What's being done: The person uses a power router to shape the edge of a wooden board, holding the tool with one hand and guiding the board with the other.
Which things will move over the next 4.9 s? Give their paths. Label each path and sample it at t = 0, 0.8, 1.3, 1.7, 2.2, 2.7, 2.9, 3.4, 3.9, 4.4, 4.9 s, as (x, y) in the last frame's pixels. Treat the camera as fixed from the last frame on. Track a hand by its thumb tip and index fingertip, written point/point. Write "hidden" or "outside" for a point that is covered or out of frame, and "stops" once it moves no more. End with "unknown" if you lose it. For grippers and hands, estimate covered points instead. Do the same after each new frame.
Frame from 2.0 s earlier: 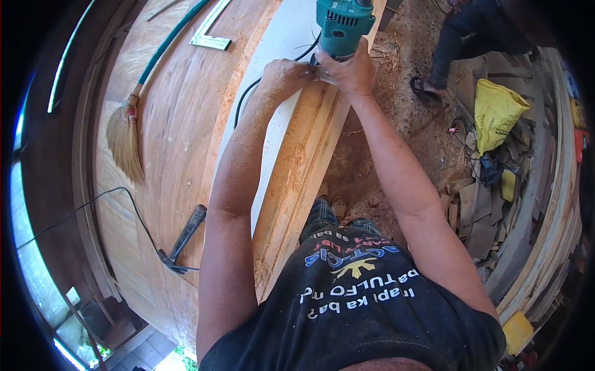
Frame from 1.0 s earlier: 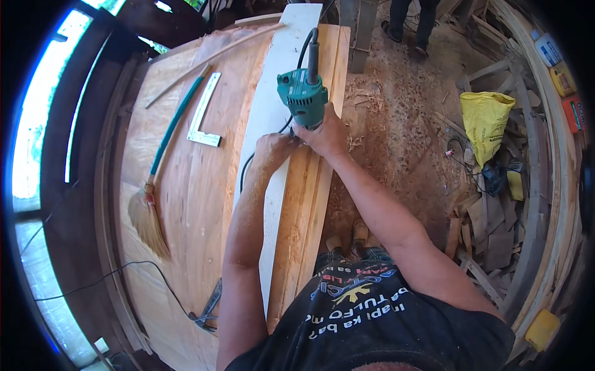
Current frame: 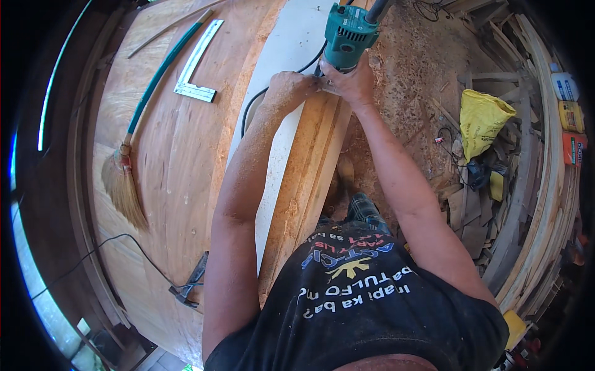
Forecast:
teal handheld power router: (347, 45) (342, 34) (336, 32) (337, 25) (343, 20) (351, 10) (351, 7) (344, 5) outside outside outside
left hand: (318, 85)/(312, 82) (316, 73)/(312, 72) (319, 66)/(312, 66) (322, 60)/(316, 59) (325, 55)/(321, 54) (331, 46)/(328, 44) (331, 42)/(329, 41) (330, 38)/(324, 38) (330, 31)/(328, 29) (333, 26)/(329, 25) (333, 21)/(331, 20)
right hand: (320, 63)/(345, 51) (322, 50)/(347, 41) (322, 46)/(346, 34) (323, 39)/(347, 27) (327, 32)/(350, 23) (332, 23)/(354, 15) (333, 19)/(353, 11) (332, 17)/(356, 6) (333, 9)/outside (336, 3)/outside outside

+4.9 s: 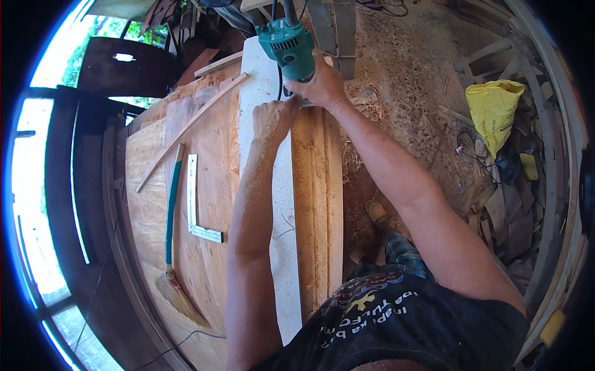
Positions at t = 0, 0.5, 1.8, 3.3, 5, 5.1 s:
teal handheld power router: (291, 55) (297, 44) (304, 23) (380, 43) outside outside
left hand: (296, 104)/(295, 102) (298, 96)/(295, 93) (294, 81)/(294, 78) (284, 222)/(265, 210) (408, 357)/(409, 353) (407, 364)/(407, 360)
right hand: (285, 83)/(304, 55) (287, 71)/(303, 50) (289, 50)/(303, 33) (377, 59)/(371, 50) outside outside

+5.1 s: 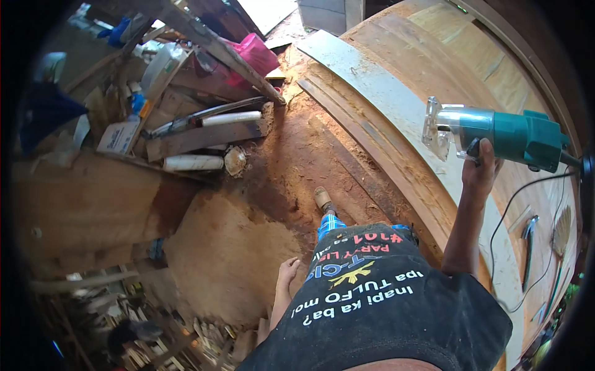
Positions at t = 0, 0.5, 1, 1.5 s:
teal handheld power router: (498, 135) (419, 118) (375, 117) (300, 199)
left hand: (297, 257)/(296, 253) (276, 73)/(281, 66) (332, 88)/(341, 88) (312, 105)/(335, 94)
right hand: (483, 140)/(489, 123) (401, 116)/(414, 110) (355, 110)/(375, 113) (295, 182)/(318, 189)

